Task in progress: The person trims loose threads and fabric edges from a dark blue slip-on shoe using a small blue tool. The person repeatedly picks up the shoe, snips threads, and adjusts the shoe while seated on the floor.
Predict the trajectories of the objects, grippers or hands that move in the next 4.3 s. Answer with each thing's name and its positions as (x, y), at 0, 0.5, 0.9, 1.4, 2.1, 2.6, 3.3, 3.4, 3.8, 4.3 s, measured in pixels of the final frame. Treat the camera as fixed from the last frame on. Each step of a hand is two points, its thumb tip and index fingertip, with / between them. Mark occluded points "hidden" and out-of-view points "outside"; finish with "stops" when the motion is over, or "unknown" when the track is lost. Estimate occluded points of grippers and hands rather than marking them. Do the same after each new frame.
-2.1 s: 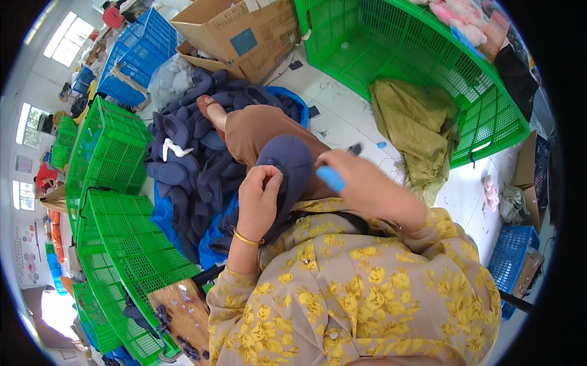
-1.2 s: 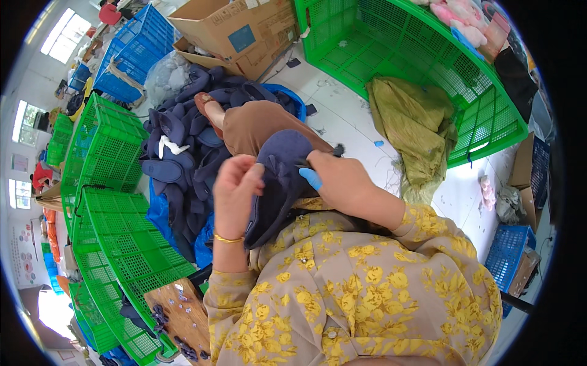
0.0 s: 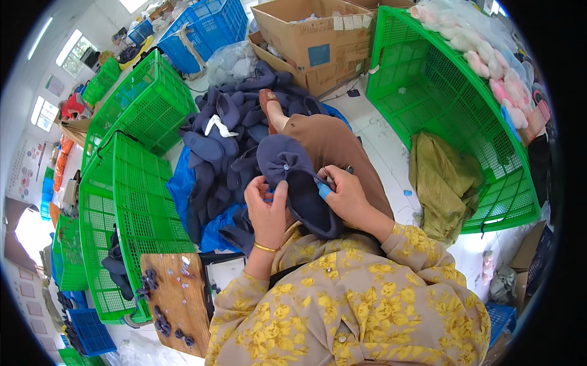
navy slip-on shoe with bow: (298, 186) (297, 176) (216, 204) hidden hidden hidden hidden hidden hidden hidden
navy slip-on shoe: hidden hidden hidden hidden (238, 189) (358, 191) (356, 198) (356, 197) (346, 207) (346, 207)
small navy fabric bow with gem: hidden hidden hidden hidden hidden hidden (325, 224) (323, 225) (324, 212) (359, 218)
small black thread snips: (334, 179) (332, 171) (344, 169) (380, 158) (372, 173) (389, 178) (412, 185) (413, 184) (428, 185) (409, 209)
left hand: (285, 186)/(268, 180) (321, 215)/(313, 207) (195, 210)/(193, 212) (222, 218)/(220, 216) (225, 213)/(226, 217) (297, 209)/(300, 203) (313, 227)/(314, 221) (307, 230)/(309, 226) (306, 216)/(310, 215) (336, 216)/(338, 210)
right hand: (322, 186)/(322, 179) (323, 175)/(322, 172) (328, 170)/(328, 170) (364, 157)/(365, 157) (362, 171)/(363, 171) (397, 180)/(389, 178) (398, 183)/(394, 182) (399, 184)/(395, 183) (415, 178)/(418, 178) (382, 225)/(387, 207)

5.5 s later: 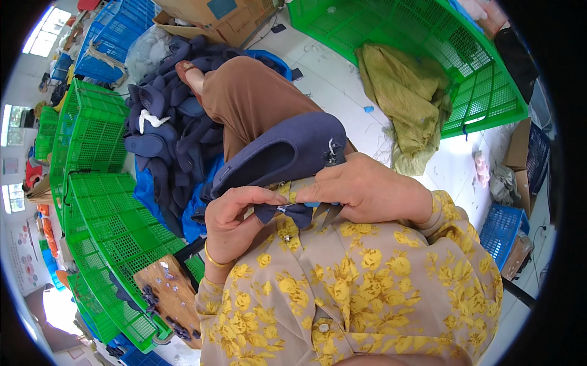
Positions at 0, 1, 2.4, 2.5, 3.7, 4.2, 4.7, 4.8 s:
small navy fabric bow with gem: (283, 211) (286, 215) (296, 222) (296, 222) (287, 200) (286, 196) (294, 188) (288, 188)
small black thread snips: (330, 183) (331, 192) (328, 188) (328, 188) (311, 182) (311, 173) (369, 123) (419, 89)
left hand: (271, 210)/(267, 195) (272, 216)/(275, 204) (289, 221)/(292, 214) (289, 221)/(292, 213) (286, 200)/(285, 190) (282, 197)/(282, 187) (285, 193)/(287, 185) (279, 193)/(282, 184)
right hand: (336, 203)/(299, 198) (333, 214)/(309, 207) (323, 216)/(303, 215) (322, 216)/(304, 214) (310, 198)/(288, 195) (301, 192)/(294, 185) (352, 128)/(343, 131) (418, 96)/(396, 92)

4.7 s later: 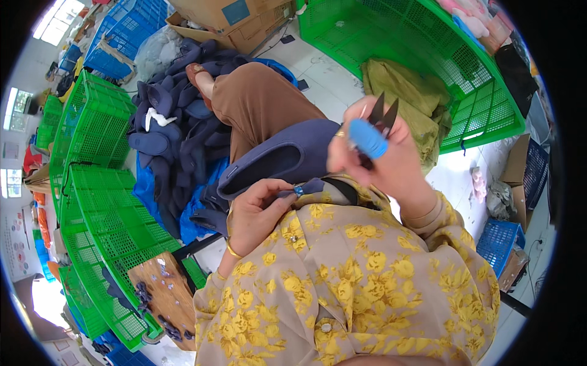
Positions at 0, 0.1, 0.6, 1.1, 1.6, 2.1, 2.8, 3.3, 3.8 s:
navy slip-on shoe: (280, 157) (280, 157) (280, 157) (291, 147) (272, 143) (267, 142) (272, 135) (273, 132) (277, 138)
small navy fabric bow with gem: (299, 190) (294, 190) (307, 178) (327, 147) (290, 143) (292, 143) (290, 147) (289, 151) (279, 152)
small black thread snips: (376, 128) (421, 100) (476, 135) (352, 150) (315, 145) (315, 145) (312, 146) (311, 147) (322, 155)
left hand: (290, 195)/(292, 187) (284, 194)/(287, 186) (298, 173)/(301, 173) (292, 164)/(294, 158) (271, 164)/(274, 151) (276, 154)/(279, 150) (285, 141)/(283, 151) (283, 143)/(280, 153) (275, 153)/(275, 152)
right hand: (361, 132)/(352, 135) (420, 106)/(401, 102) (456, 132)/(456, 113) (332, 156)/(330, 147) (313, 156)/(299, 144) (312, 154)/(303, 143) (309, 155)/(305, 149) (302, 157)/(301, 148) (310, 164)/(301, 154)

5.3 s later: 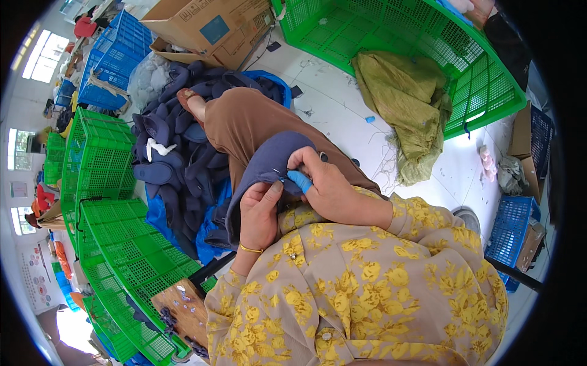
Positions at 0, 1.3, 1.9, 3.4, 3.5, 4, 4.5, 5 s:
navy slip-on shoe: (264, 169) (267, 180) (264, 178) (261, 183) stops
small navy fabric bow with gem: (279, 180) (275, 192) (278, 193) (291, 186) (291, 185) (300, 181) (299, 181) (291, 178)
small black thread snips: (312, 167) (395, 108) (306, 185) (304, 190) (303, 189) (318, 170) (316, 170) (314, 164)
left hand: (276, 185)/(281, 174) (271, 193)/(278, 180) (270, 194)/(278, 181) (291, 195)/(289, 194) (291, 194)/(290, 193) (284, 186)/(291, 186) (289, 182)/(298, 177) (286, 185)/(292, 180)
right hand: (300, 179)/(294, 164) (381, 105)/(372, 98) (310, 193)/(293, 188) (314, 194)/(311, 191) (313, 192)/(311, 189) (328, 173)/(305, 172) (325, 173)/(302, 174) (301, 186)/(299, 164)

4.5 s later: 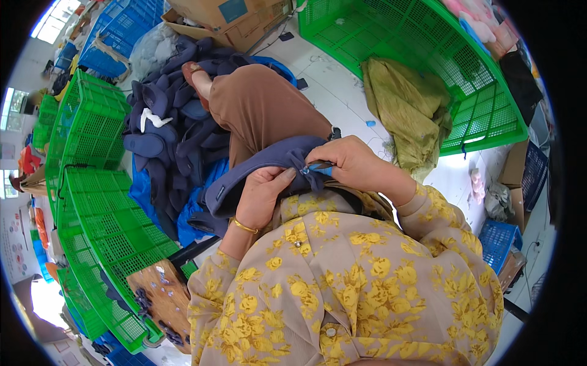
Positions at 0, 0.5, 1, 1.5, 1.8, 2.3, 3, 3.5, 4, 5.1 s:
navy slip-on shoe: (263, 162) (262, 164) (260, 168) (255, 170) (255, 171) (229, 149) (291, 125) (288, 130) stops
small navy fabric bow with gem: (304, 170) (296, 166) hidden hidden hidden hidden hidden (286, 193) stops
small black thread snips: (323, 161) (322, 155) (313, 170) (312, 154) (302, 162) (295, 149) (443, 102) (323, 179) stops
left hand: (293, 169)/(303, 165) (289, 172)/(297, 168) (291, 175)/(297, 169) (289, 178)/(295, 177) (285, 181)/(292, 176) (294, 180)/(288, 170) (296, 191)/(293, 166) (282, 203)/(274, 190) (278, 202)/(276, 191) (282, 201)/(279, 191)
right hand: (331, 165)/(308, 163) (305, 175)/(307, 153) (311, 178)/(295, 162) (304, 181)/(295, 179) (292, 187)/(281, 185) (272, 165)/(262, 158) (412, 107)/(407, 104) (326, 187)/(304, 180) (328, 190)/(298, 186) (320, 191)/(295, 188)

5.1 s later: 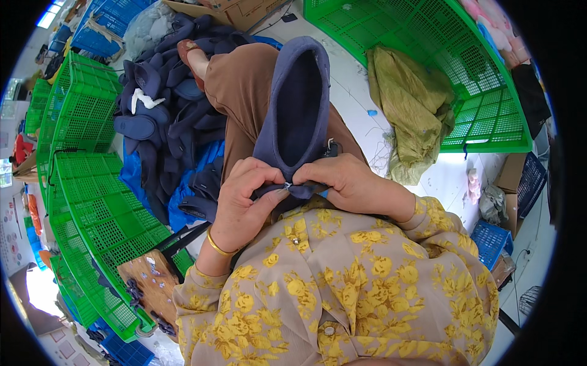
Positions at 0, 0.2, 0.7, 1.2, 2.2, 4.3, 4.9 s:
small black thread snips: (325, 174) (321, 174) (309, 177) (366, 151) (337, 184) (355, 120) (361, 153)
right hand: (323, 186)/(298, 182) (318, 189)/(298, 180) (308, 188)/(294, 183) (340, 168)/(334, 167) (324, 198)/(311, 188) (323, 135)/(316, 124) (341, 169)/(334, 159)

